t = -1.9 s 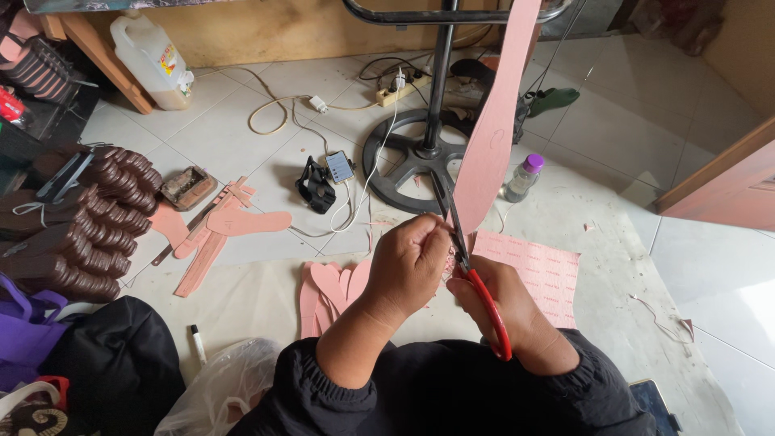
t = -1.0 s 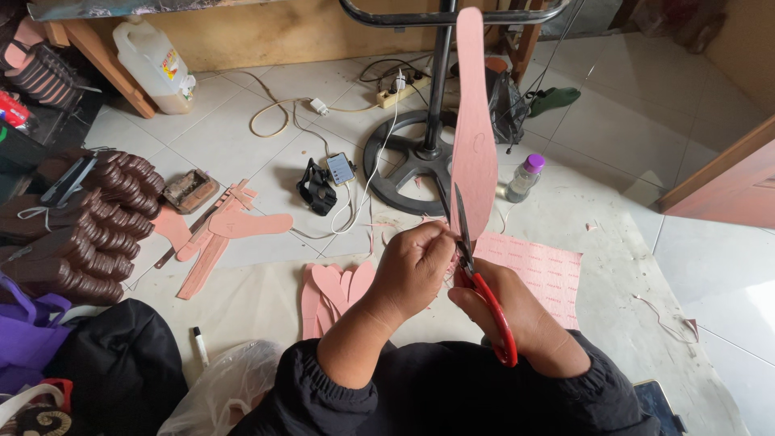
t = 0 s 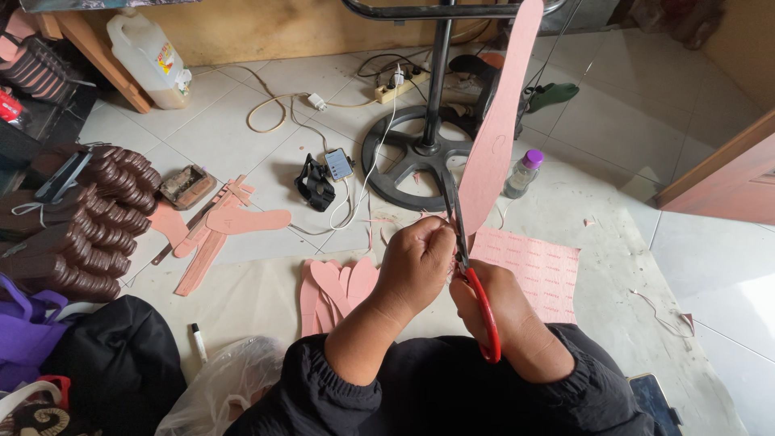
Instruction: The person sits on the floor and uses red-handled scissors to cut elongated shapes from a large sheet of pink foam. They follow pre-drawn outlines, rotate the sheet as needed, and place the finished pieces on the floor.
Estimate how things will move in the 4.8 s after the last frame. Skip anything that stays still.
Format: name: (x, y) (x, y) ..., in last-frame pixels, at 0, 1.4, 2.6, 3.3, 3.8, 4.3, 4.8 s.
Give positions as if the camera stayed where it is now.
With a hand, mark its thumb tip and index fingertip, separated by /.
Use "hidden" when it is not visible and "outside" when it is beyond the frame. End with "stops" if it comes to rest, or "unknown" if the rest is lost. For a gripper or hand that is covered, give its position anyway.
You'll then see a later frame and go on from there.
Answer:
red-handled scissors: (465, 264) (477, 274) (474, 266) (475, 269) stops
pink foam insole cutout: (496, 136) (335, 203) (454, 296) (454, 299) (470, 301) (468, 303) (459, 301)
left hand: (447, 229)/(453, 251) (412, 235)/(427, 240) (437, 224)/(430, 212) stops
right hand: (460, 285)/(462, 291) (464, 308)/(496, 275) (473, 291)/(457, 281) (471, 293)/(464, 289) (469, 283)/(465, 287) (469, 285)/(477, 299) (478, 292)/(470, 299)

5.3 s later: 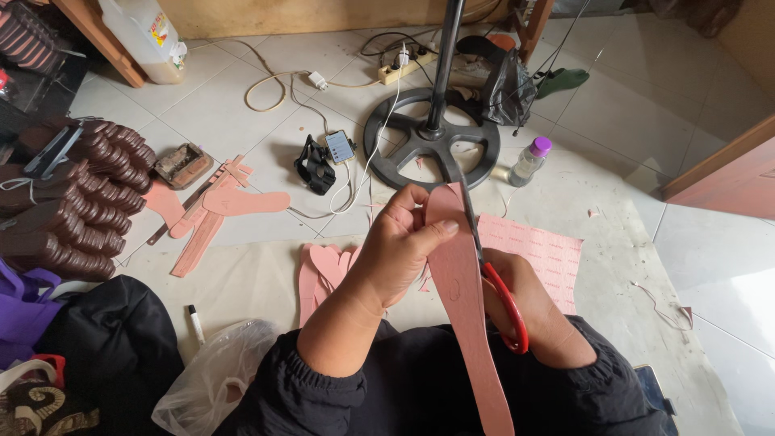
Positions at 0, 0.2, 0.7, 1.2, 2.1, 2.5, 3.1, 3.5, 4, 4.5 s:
red-handled scissors: (484, 264) (487, 262) (487, 261) (485, 261) (504, 236) (485, 253) (487, 244) (488, 245) (509, 226) (509, 229)
pink foam insole cutout: (465, 303) (467, 308) (465, 306) (456, 313) (429, 283) (432, 284) (422, 237) (429, 237) (448, 184) (436, 177)
left hand: (451, 222)/(446, 208) (457, 230)/(453, 216) (456, 228)/(453, 210) (461, 238)/(460, 220) (444, 218)/(443, 192) (439, 212)/(441, 191) (394, 178)/(381, 162) (386, 172)/(407, 175) (443, 211)/(451, 209) (435, 203)/(437, 205)
right hand: (469, 280)/(463, 278) (478, 279)/(468, 275) (476, 276)/(470, 281) (476, 278)/(470, 279) (490, 242)/(474, 261) (467, 261)/(450, 274) (467, 261)/(458, 272) (464, 278)/(460, 283) (479, 242)/(470, 240) (475, 244)/(472, 252)

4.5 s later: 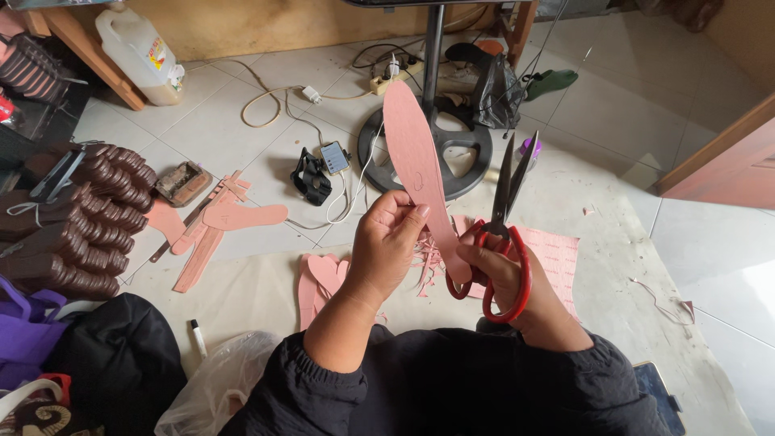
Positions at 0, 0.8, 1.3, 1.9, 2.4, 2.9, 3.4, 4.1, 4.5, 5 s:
red-handled scissors: (498, 230) (500, 226) (511, 215) (520, 220) (567, 149) (562, 156) (577, 153) (574, 164) (550, 173) (529, 194)
pink foam insole cutout: (424, 182) (437, 174) (422, 151) (426, 154) (465, 173) (466, 194) (469, 186) (448, 169) (455, 190) (429, 197)
left hand: (424, 208)/(426, 209) (437, 202)/(439, 202) (424, 178)/(425, 176) (418, 179)/(423, 176) (431, 192)/(432, 191) (423, 202)/(419, 199) (425, 207)/(419, 177) (432, 195)/(441, 194) (436, 211)/(421, 191) (423, 186)/(426, 170)
right hand: (465, 246)/(463, 254) (476, 243)/(472, 246) (485, 227)/(482, 234) (489, 240)/(489, 242) (535, 156)/(522, 161) (528, 179)/(515, 173) (546, 164)/(538, 164) (538, 172)/(528, 171) (513, 183)/(514, 181) (497, 218)/(500, 218)

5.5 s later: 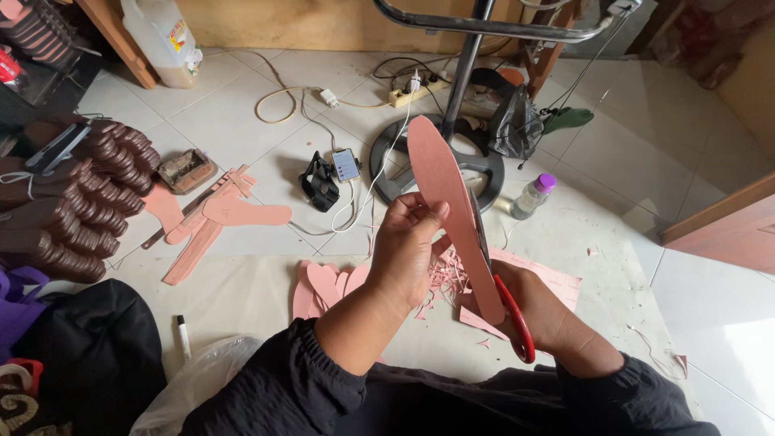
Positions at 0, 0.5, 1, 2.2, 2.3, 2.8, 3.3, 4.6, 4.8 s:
red-handled scissors: (496, 279) (499, 278) (510, 288) (504, 287) (504, 287) (502, 288) (503, 293) (491, 275) (487, 273)
pink foam insole cutout: (457, 218) (453, 217) (446, 210) (442, 222) (441, 223) (440, 226) (440, 222) (456, 250) (456, 250)
left hand: (441, 207)/(433, 201) (460, 236)/(461, 220) (452, 223)/(450, 211) (452, 238)/(451, 225) (452, 239)/(451, 226) (454, 239)/(452, 229) (453, 235)/(450, 224) (458, 253)/(464, 249) (458, 251)/(462, 250)
right hand: (465, 305)/(473, 295) (471, 308)/(474, 289) (475, 310)/(482, 307) (500, 319)/(504, 315) (498, 321)/(503, 311) (488, 313)/(499, 309) (485, 308)/(495, 316) (496, 323)/(507, 324) (497, 325)/(512, 323)

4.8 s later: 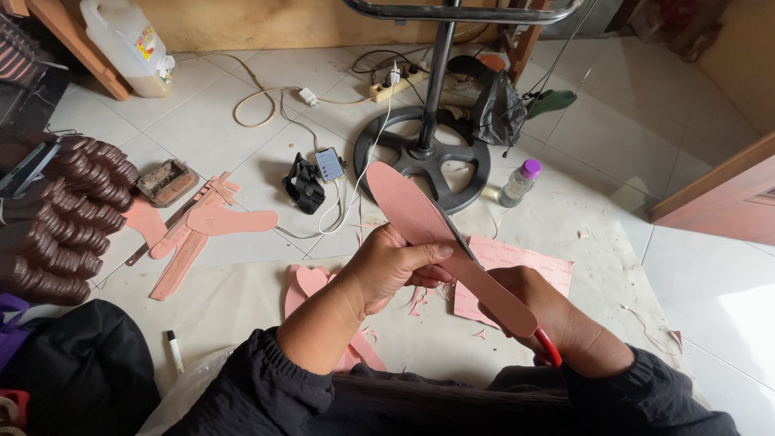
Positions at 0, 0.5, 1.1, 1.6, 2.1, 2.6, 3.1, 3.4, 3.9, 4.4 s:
red-handled scissors: (480, 266) (469, 253) (483, 264) (484, 263) (476, 259) (481, 260) (478, 257) (484, 267) (479, 265) (486, 282)
pink foam insole cutout: (446, 246) (443, 244) (463, 267) (464, 264) (460, 263) (471, 274) (469, 271) (481, 290) (477, 286) (476, 301)
right hand: (492, 319)/(507, 316) (477, 305)/(493, 316) (484, 309)/(494, 320) (490, 313)/(503, 320) (485, 316)/(504, 320) (484, 308)/(497, 315) (486, 304)/(502, 315) (481, 313)/(480, 307) (478, 305)/(476, 304) (464, 317)/(456, 299)

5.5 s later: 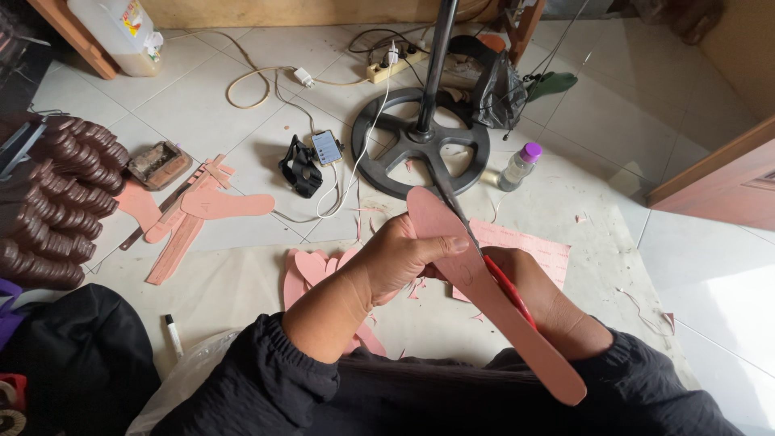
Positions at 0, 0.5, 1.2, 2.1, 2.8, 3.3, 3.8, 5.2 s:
red-handled scissors: (484, 257) (497, 244) (549, 234) (558, 238) (579, 241) (576, 199) (594, 178) (607, 176)
pink foam insole cutout: (482, 288) (427, 236) (340, 198) (336, 272) (336, 272) hidden hidden hidden
pink foam sheet with outlines: (523, 249) (523, 249) (523, 249) (523, 249) (539, 187) (579, 172) (549, 140) (509, 87)
left hand: (458, 244)/(464, 234) (422, 195)/(423, 194) (346, 184)/(326, 193) (344, 307)/(344, 291) (457, 294)/(435, 288) (429, 192)/(429, 198) (388, 153)/(406, 154) (465, 235)/(473, 215)
right hand: (467, 294)/(464, 284) (472, 276)/(469, 274) (521, 271)/(537, 271) (521, 256)/(547, 260) (538, 252)/(555, 264) (550, 207)/(551, 222) (558, 170)/(556, 180) (555, 173)/(571, 177)

